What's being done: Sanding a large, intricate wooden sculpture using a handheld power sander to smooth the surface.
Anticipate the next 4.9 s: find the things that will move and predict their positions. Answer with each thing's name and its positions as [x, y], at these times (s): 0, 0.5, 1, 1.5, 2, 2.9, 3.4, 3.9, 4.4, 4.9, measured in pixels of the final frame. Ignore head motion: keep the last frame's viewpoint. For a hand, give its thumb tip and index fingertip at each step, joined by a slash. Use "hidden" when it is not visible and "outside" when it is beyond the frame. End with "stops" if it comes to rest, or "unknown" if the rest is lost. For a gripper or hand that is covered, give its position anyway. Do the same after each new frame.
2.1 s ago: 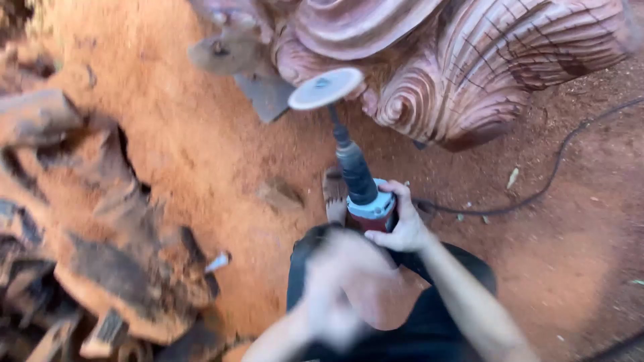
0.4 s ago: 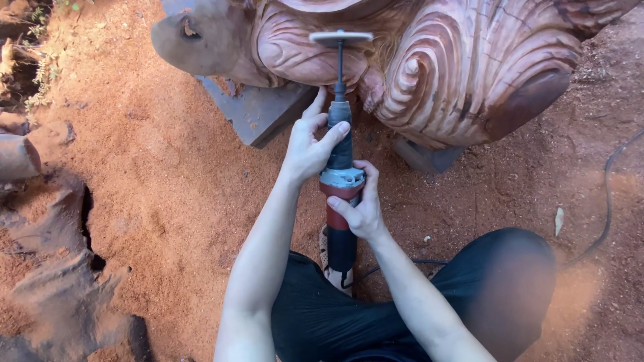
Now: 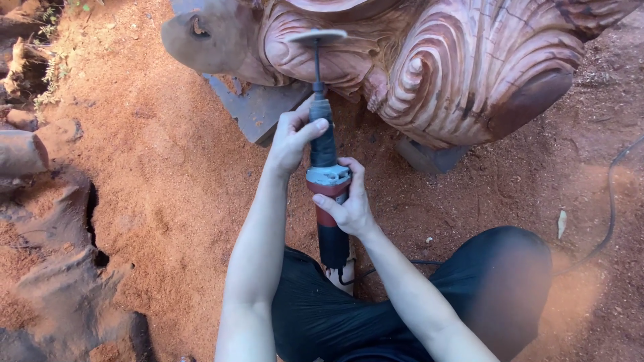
red and black power sander: [328, 177] [313, 179] [307, 173] [337, 179] [348, 175] [325, 174] [355, 168] [367, 171] [371, 222] [460, 186]
left hand: [327, 122]/[331, 120] [311, 122]/[317, 125] [298, 119]/[308, 122] [340, 122]/[343, 121] [352, 114]/[355, 114] [320, 117]/[328, 117] [362, 108]/[363, 113] [368, 110]/[369, 115] [334, 176]/[337, 149] [416, 134]/[423, 131]
right hand: [314, 199]/[340, 161] [299, 198]/[327, 162] [290, 193]/[320, 152] [319, 199]/[350, 163] [333, 195]/[360, 156] [309, 193]/[335, 153] [339, 186]/[367, 150] [353, 191]/[380, 154] [366, 258]/[372, 196] [456, 220]/[461, 156]

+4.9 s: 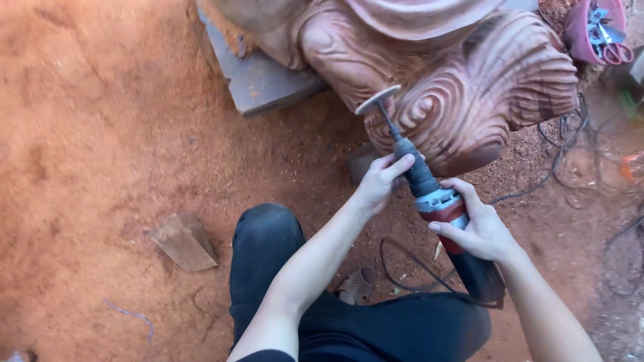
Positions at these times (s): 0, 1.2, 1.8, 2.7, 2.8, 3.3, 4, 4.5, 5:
red and black power sander: [439, 202] [411, 212] [428, 194] [388, 108] [396, 104] [416, 104] [440, 122] [417, 114] [410, 102]
left hand: [417, 155]/[418, 154] [387, 172]/[398, 169] [394, 170]/[402, 168] [364, 102]/[381, 100] [366, 102]/[385, 100] [378, 98]/[400, 92] [393, 111]/[413, 111] [381, 105]/[398, 106] [373, 93]/[389, 93]
right hand: [430, 227]/[443, 180] [406, 241]/[415, 192] [431, 228]/[441, 180] [416, 124]/[435, 75] [431, 118]/[445, 70] [440, 113]/[453, 73] [494, 138]/[512, 105] [460, 132]/[482, 94] [447, 118]/[470, 81]

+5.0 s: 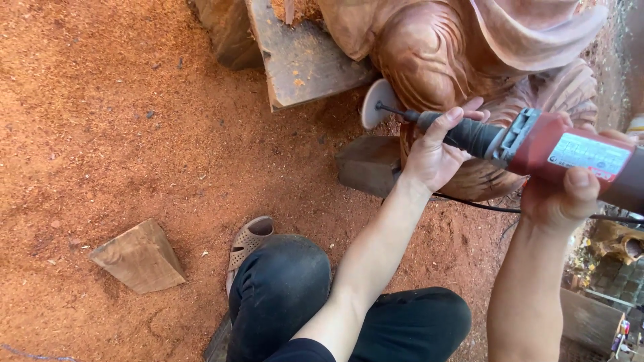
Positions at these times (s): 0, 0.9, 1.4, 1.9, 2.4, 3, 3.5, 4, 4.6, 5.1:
red and black power sander: [515, 138] [518, 161] [525, 173] [518, 179] [513, 187] [505, 165] [484, 229] [406, 203] [376, 190] [388, 180]
left hand: [457, 112]/[476, 116] [462, 137]/[488, 142] [470, 147]/[493, 157] [468, 150]/[491, 156] [465, 155]/[488, 164] [455, 133]/[481, 141] [463, 166]/[461, 174] [447, 146]/[410, 94] [405, 133]/[394, 90] [394, 120]/[390, 120]
right hand: [576, 172]/[608, 139] [578, 205]/[619, 161] [582, 210]/[617, 178] [572, 215]/[606, 189] [563, 239]/[611, 209] [552, 212]/[608, 182] [582, 335]/[553, 261] [380, 278]/[416, 231] [355, 259]/[386, 214] [394, 262]/[411, 211]

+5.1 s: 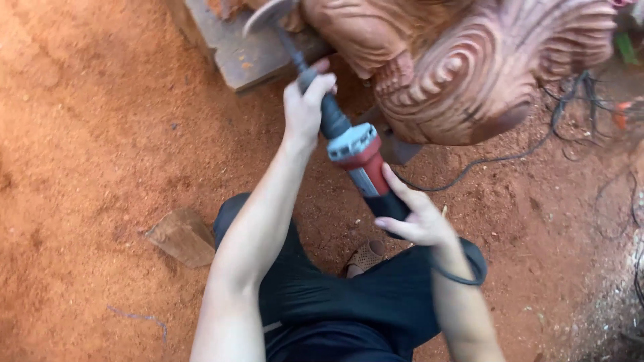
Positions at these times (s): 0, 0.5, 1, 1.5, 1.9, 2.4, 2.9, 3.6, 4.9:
red and black power sander: [352, 144] [535, 157] [607, 112] [625, 62] [624, 40] [642, 13] [598, 15] [612, 25] outside
left hand: [339, 84]/[339, 84] [515, 92]/[507, 102] [540, 62]/[538, 76] [535, 36]/[536, 45] [523, 31]/[515, 33] [526, 31]/[514, 30] [499, 37]/[506, 35] [518, 8]/[522, 23] [537, 37]/[516, 34]
right hand: [380, 225]/[388, 172] [569, 262]/[581, 182] outside outside outside outside outside outside outside

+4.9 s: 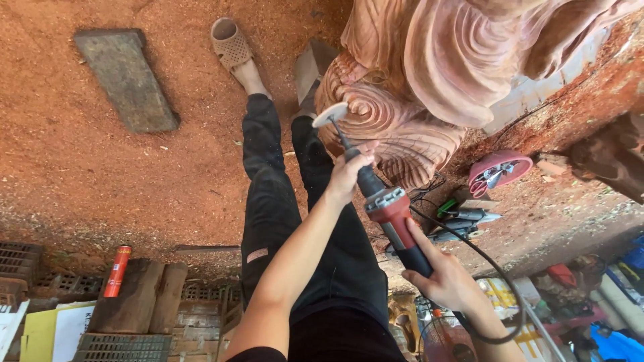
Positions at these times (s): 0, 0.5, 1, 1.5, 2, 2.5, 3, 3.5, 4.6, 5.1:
red and black power sander: [385, 201] [395, 204] [406, 201] [407, 202] [393, 202] [363, 197] [363, 193] [362, 193] [374, 188] [385, 187]
left hand: [371, 156]/[377, 143] [377, 158]/[379, 142] [399, 151]/[393, 159] [392, 155]/[388, 142] [399, 155]/[391, 159] [376, 154]/[371, 152] [371, 147]/[365, 151] [375, 151]/[366, 153] [386, 147]/[373, 149] [392, 144]/[376, 148]
right hand: [406, 273]/[410, 218] [415, 277]/[418, 221] [417, 275]/[428, 221] [429, 275]/[431, 220] [391, 276]/[411, 223] [349, 270]/[376, 223] [352, 269]/[377, 218] [347, 262]/[377, 214] [359, 254]/[384, 209] [377, 260]/[399, 209]

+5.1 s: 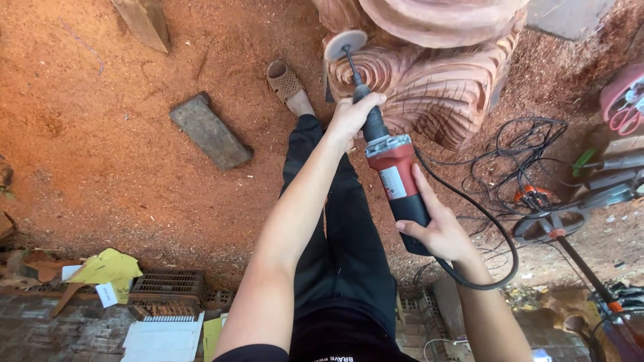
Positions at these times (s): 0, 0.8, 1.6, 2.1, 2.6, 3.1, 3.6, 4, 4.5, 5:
red and black power sander: [388, 147] [388, 151] [391, 159] [387, 157] [383, 158] [363, 164] [354, 162] [354, 160] [357, 169] [374, 161]
left hand: [384, 99]/[376, 111] [382, 102]/[377, 110] [400, 111]/[393, 116] [397, 108]/[392, 114] [396, 111]/[392, 117] [382, 120]/[376, 124] [378, 118]/[370, 124] [378, 117]/[370, 122] [371, 113]/[370, 121] [395, 114]/[387, 126]
right hand: [394, 227]/[410, 166] [401, 232]/[411, 167] [384, 236]/[412, 181] [380, 229]/[408, 176] [372, 230]/[402, 179] [338, 231]/[378, 190] [325, 225]/[364, 188] [328, 225]/[366, 187] [348, 244]/[377, 194] [359, 230]/[389, 186]

